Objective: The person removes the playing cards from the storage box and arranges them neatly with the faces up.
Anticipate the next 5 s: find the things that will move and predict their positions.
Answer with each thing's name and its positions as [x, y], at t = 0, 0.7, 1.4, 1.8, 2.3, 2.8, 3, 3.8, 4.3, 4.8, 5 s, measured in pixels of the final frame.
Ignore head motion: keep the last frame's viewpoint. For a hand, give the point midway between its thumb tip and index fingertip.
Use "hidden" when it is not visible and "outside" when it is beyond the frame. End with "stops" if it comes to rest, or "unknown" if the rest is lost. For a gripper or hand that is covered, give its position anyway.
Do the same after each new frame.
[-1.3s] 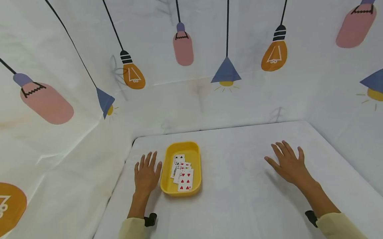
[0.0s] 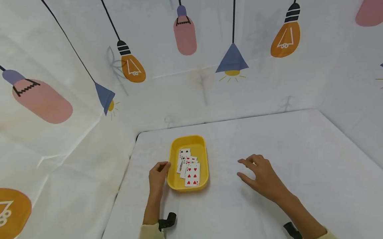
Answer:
six of hearts card: [193, 175] [193, 175] [193, 175] [191, 175] [192, 175] [190, 172] [190, 169] [199, 153] [208, 149] [214, 147] [215, 148]
right hand: [239, 171] [201, 171] [195, 177] [195, 178] [196, 179] [193, 175] [193, 172] [202, 155] [213, 152] [220, 151] [221, 151]

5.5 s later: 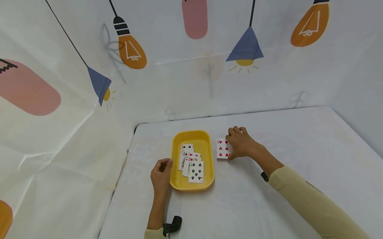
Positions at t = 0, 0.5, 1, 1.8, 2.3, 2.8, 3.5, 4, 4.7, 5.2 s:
right hand: [229, 152] [229, 154] [229, 155] [228, 148] [214, 155] [204, 164] [201, 173] [201, 173] [201, 175] [203, 169]

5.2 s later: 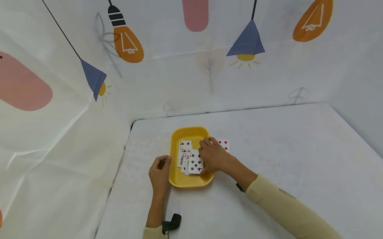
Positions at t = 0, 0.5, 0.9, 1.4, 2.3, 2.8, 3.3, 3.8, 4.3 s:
seven of spades card: [196, 163] [197, 155] [202, 150] [211, 147] [227, 145] [236, 146] [241, 146] stops
right hand: [202, 166] [203, 158] [208, 153] [217, 151] [234, 149] [243, 149] [249, 149] stops

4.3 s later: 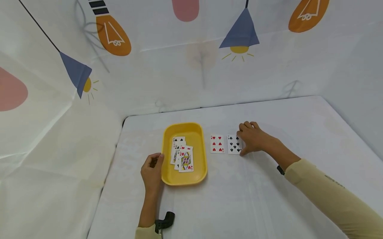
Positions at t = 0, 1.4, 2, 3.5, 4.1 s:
right hand: [241, 147] [220, 147] [200, 156] [191, 164] [191, 163]

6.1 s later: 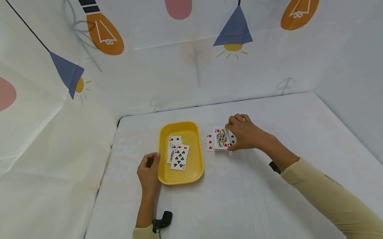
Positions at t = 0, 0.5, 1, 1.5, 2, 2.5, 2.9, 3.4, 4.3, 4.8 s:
queen of hearts card: [222, 138] [234, 136] [243, 137] [246, 138] stops
right hand: [229, 141] [241, 139] [250, 139] [254, 140] [255, 142] [254, 143] [253, 142] [240, 140] [197, 152] [188, 159]

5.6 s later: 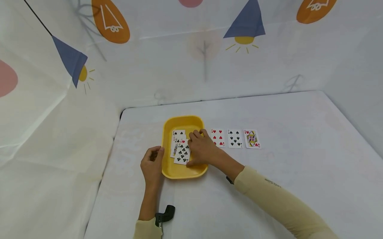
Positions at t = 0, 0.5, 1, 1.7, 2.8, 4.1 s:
nine of clubs card: [183, 154] [183, 154] [183, 152] [182, 153] [193, 143] [229, 134]
right hand: [189, 158] [188, 158] [189, 157] [188, 157] [200, 146] [236, 135]

